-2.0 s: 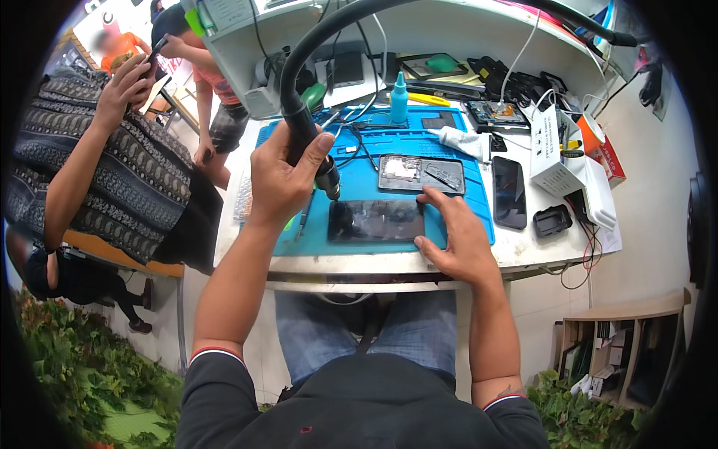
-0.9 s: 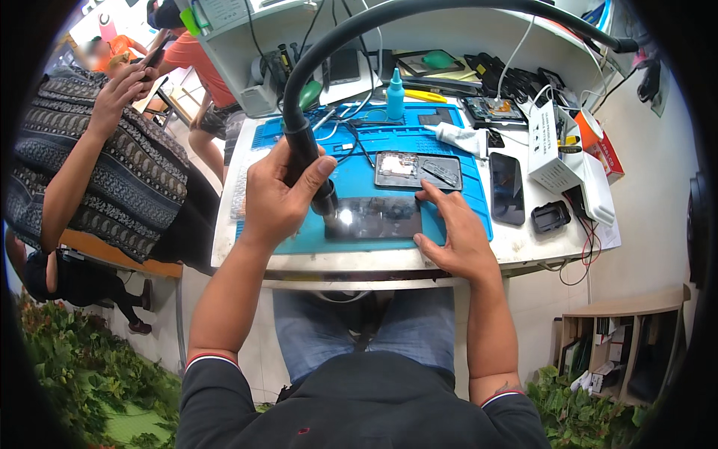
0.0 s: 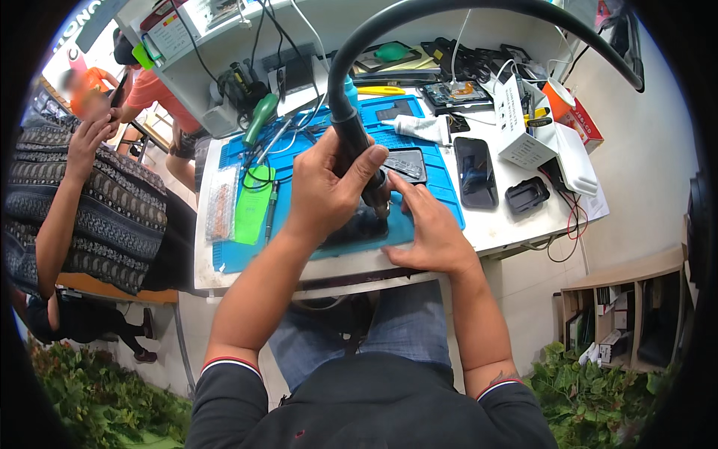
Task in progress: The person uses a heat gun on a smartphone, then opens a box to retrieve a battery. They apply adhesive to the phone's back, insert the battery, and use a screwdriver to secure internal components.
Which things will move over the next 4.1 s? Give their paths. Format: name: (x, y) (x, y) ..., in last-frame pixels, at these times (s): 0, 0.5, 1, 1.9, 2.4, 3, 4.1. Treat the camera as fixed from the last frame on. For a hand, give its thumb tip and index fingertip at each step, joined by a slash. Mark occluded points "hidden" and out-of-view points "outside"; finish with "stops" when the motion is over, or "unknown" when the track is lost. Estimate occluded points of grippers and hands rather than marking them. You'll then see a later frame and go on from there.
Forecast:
black hot air gun with hose: (359, 155) (269, 179) (298, 149) (267, 175) (296, 150) (356, 148) (349, 140)
left hand: (383, 152)/(371, 146) (291, 179)/(282, 176) (316, 137)/(307, 136) (289, 176)/(282, 172) (313, 136)/(304, 136) (376, 135)/(362, 136) (368, 132)/(357, 130)
right hand: (389, 250)/(392, 173) (389, 237)/(386, 177) (383, 251)/(390, 174) (389, 237)/(389, 176) (387, 246)/(393, 174) (374, 374)/(420, 387) (462, 247)/(442, 244)

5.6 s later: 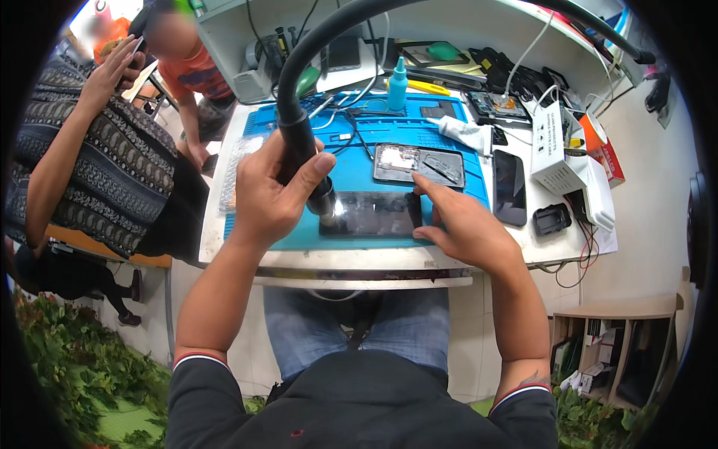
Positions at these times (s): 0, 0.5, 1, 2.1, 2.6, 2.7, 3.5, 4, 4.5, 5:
black hot air gun with hose: (303, 157) (381, 144) (421, 125) hidden hidden hidden hidden hidden hidden hidden
black smartphone with worn screen: (370, 214) (370, 214) (370, 214) (370, 214) (370, 214) (370, 214) (370, 214) (371, 219) (373, 174) (386, 210)
left hand: (329, 157)/(318, 150) (425, 143)/(407, 132) (471, 139)/(506, 96) (398, 276)/(400, 271) (385, 294)/(388, 287) (394, 289)/(397, 282) (386, 312)/(386, 307) (354, 335)/(353, 328) (327, 211)/(313, 179) (350, 206)/(356, 192)
right hand: (418, 234)/(416, 176) (442, 246)/(456, 182) (539, 243)/(562, 159) unknown

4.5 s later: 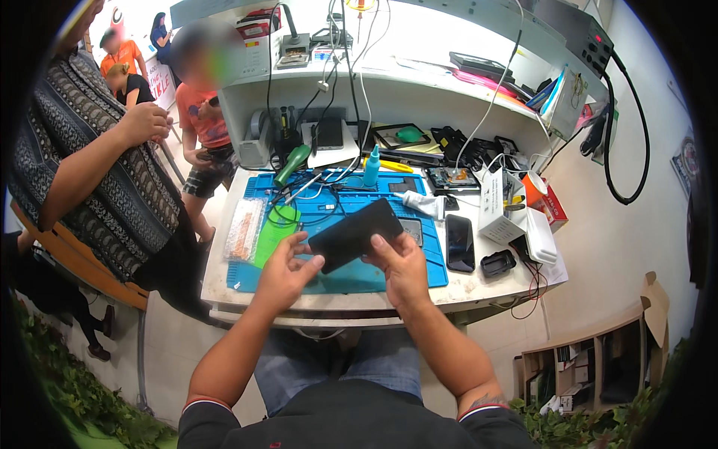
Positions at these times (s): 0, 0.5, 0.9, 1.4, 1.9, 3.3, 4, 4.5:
black smartphone with worn screen: (356, 235) (364, 265) (353, 263) (374, 261) stops
left hand: (320, 262)/(308, 237) (336, 260)/(340, 250) (336, 260)/(330, 242) (265, 217)/(259, 203) (271, 221)/(274, 214) (408, 259)/(413, 251) (417, 262)/(422, 254) (396, 267)/(400, 259)
right hand: (375, 235)/(377, 234) (383, 318)/(385, 299) (371, 291)/(375, 263) (397, 297)/(401, 282) (514, 261)/(524, 245) (501, 247)/(499, 240) (497, 257)/(495, 247) (501, 247)/(500, 241)

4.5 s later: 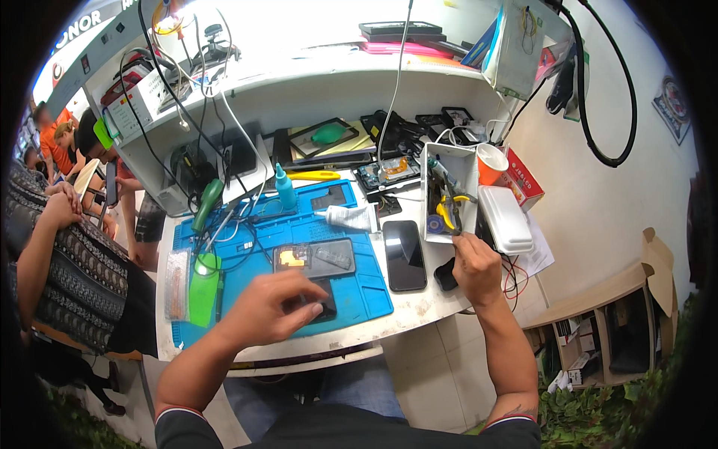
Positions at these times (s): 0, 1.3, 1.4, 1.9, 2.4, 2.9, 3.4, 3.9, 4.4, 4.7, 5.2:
red open cardboard box: (519, 180) (517, 179) (520, 180) (585, 227) (456, 328) (416, 329) (407, 325) (399, 327) (393, 322) (394, 321) (387, 324)
left hand: (320, 310)/(322, 300) (307, 318)/(307, 308) (305, 319)/(305, 308) (307, 322)/(307, 313) (375, 369)/(390, 357) (391, 363)/(409, 352) (397, 352)/(424, 327) (371, 354)/(397, 353) (381, 341)/(391, 333) (387, 324)/(393, 309) (371, 341)/(391, 321)
right hand: (461, 247)/(458, 241) (532, 209)/(528, 198) (536, 210)/(533, 200) (584, 274)/(587, 264) (479, 386)/(473, 378) (445, 382)/(437, 375) (438, 374)/(427, 369) (432, 377)/(431, 369) (432, 366)/(430, 363) (432, 365)/(431, 363) (423, 373)/(425, 369)

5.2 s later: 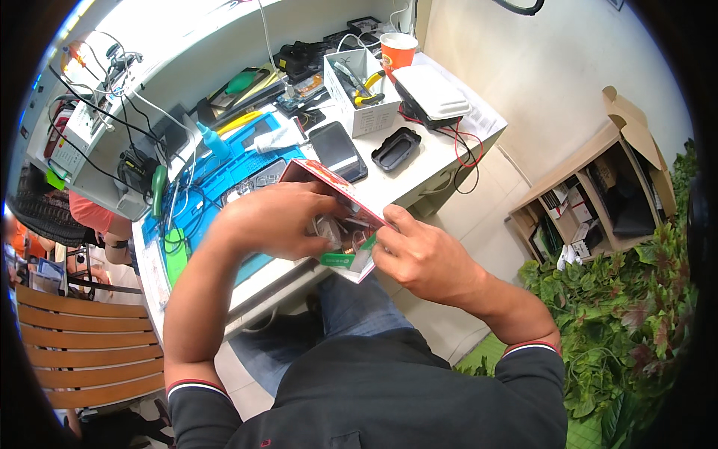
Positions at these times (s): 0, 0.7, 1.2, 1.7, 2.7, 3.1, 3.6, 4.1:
red open cardboard box: (334, 219) (335, 223) (330, 223) (336, 215) (381, 197) (394, 166) (362, 187) (360, 195)
green-handled scraper blade: (337, 259) (337, 259) (337, 259) (337, 259) (337, 259) (337, 259) (367, 224) hidden
solder wire spool with green label: hidden (293, 193) (280, 181) (301, 178) (348, 174) stops
left hand: (324, 241)/(341, 216) (292, 208)/(325, 189) (290, 198)/(317, 175) (313, 208)/(335, 189) (310, 238)/(301, 229) (205, 213)/(201, 200) (362, 242)/(360, 213) (351, 237)/(353, 220)
right hand: (390, 258)/(391, 253) (388, 258)/(389, 254) (390, 260)/(386, 251) (389, 259)/(387, 251) (438, 253)/(425, 245) (444, 234)/(434, 224) (407, 256)/(400, 244) (410, 259)/(400, 250)

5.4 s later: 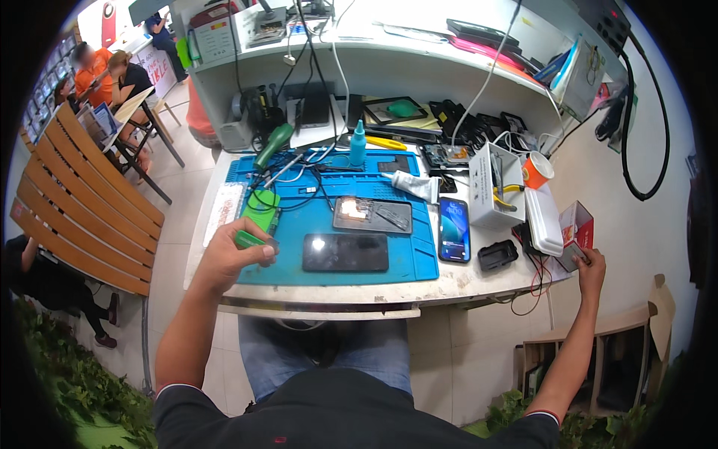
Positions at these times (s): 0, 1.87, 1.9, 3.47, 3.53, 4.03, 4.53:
black smartphone with worn screen: (346, 253) (346, 252) (348, 252) (332, 252) stops
green-handled scraper blade: (251, 241) (282, 248) (287, 245) (284, 244) stops
left hand: (273, 250)/(266, 240) (298, 250)/(296, 244) (299, 250)/(296, 244) (299, 248)/(295, 241) stops
right hand: (577, 260)/(582, 251) (376, 278)/(376, 231) (367, 279)/(367, 233) (333, 274)/(333, 241) stops

